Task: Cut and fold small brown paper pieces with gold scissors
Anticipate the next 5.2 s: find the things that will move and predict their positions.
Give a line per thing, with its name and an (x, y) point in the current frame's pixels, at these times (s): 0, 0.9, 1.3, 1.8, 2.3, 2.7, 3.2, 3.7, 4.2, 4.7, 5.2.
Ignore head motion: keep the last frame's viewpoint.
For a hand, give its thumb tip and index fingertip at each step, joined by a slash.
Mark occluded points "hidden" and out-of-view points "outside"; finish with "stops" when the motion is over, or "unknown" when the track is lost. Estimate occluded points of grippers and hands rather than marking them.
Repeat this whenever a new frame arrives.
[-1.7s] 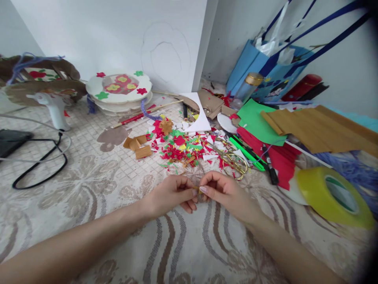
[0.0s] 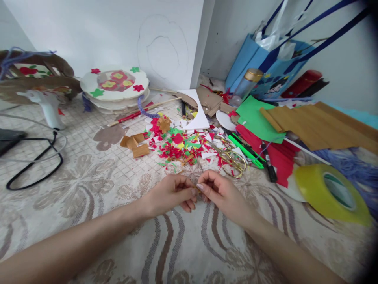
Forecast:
left hand: (202, 192)/(197, 198) (200, 196)/(195, 198) (199, 186)/(194, 195) (201, 195)/(194, 198) (201, 199)/(194, 199) (202, 194)/(193, 199) (199, 181)/(192, 196) (201, 193)/(195, 197) (198, 189)/(195, 193) (197, 193)/(194, 196) (198, 193)/(194, 195)
right hand: (199, 184)/(200, 188) (198, 190)/(199, 184) (198, 190)/(198, 184) (199, 186)/(198, 188) (199, 192)/(199, 187) (198, 196)/(198, 189) (199, 192)/(199, 185) (199, 189)/(200, 185) (204, 191)/(198, 186) (202, 193)/(198, 195) (202, 192)/(199, 197)

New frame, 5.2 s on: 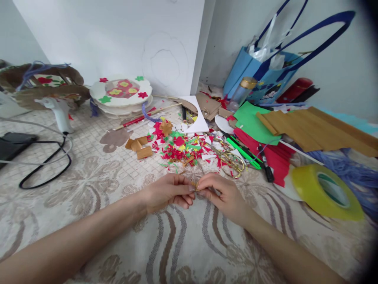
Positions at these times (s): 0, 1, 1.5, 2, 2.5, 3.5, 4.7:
right hand: (202, 190)/(200, 194) (199, 185)/(201, 189) (201, 184)/(201, 188) (199, 183)/(200, 189) (198, 183)/(200, 189) (201, 187)/(201, 191) (200, 182)/(199, 179)

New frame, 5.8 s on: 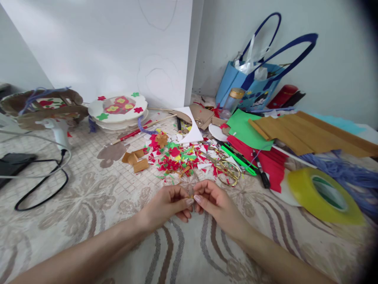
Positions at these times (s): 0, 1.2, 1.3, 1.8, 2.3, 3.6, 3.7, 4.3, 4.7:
left hand: (197, 202)/(191, 206) (194, 197)/(188, 205) (193, 195)/(187, 203) (193, 195)/(187, 201) (194, 196)/(190, 204) (195, 208)/(194, 209) (196, 209)/(194, 211) (196, 203)/(194, 206) (194, 197)/(191, 202)
right hand: (195, 195)/(195, 192) (194, 198)/(192, 197) (194, 196)/(193, 196) (193, 198)/(194, 205) (194, 195)/(196, 203) (202, 203)/(192, 205) (202, 203)/(192, 206) (199, 201)/(196, 199) (201, 201)/(193, 197)

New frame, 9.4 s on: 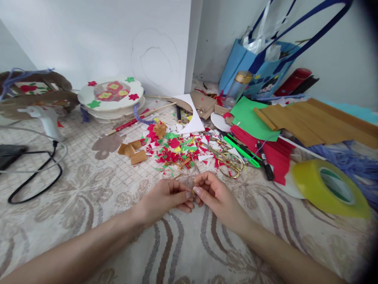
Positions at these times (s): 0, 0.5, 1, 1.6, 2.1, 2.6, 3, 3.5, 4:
right hand: (197, 187)/(197, 186) (195, 187)/(195, 184) (195, 187)/(196, 185) (195, 188)/(199, 196) (195, 186)/(198, 199) (195, 184)/(199, 195) stops

